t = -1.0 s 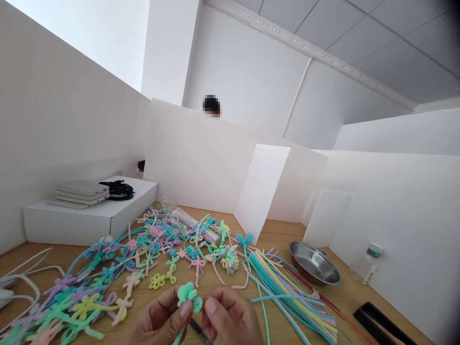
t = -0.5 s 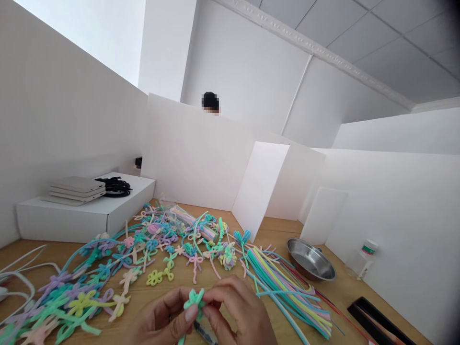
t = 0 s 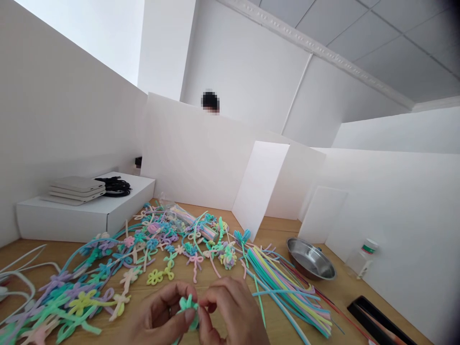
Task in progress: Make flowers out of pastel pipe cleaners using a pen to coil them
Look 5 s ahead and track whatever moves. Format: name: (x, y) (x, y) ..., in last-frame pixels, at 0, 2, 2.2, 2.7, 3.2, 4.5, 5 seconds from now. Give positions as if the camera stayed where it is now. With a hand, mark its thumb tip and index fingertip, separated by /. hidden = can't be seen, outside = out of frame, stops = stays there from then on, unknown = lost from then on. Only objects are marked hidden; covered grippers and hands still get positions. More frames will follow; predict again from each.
left hand: (196, 308)/(195, 306) (198, 318)/(197, 310) (200, 319)/(200, 307) (202, 323)/(197, 315) (192, 312)/(196, 273) unknown
right hand: (210, 304)/(202, 308) (206, 316)/(199, 311) (205, 313)/(202, 313) (207, 321)/(207, 320) (208, 307)/(202, 295) (203, 302)/(200, 302) (202, 313)/(195, 309)

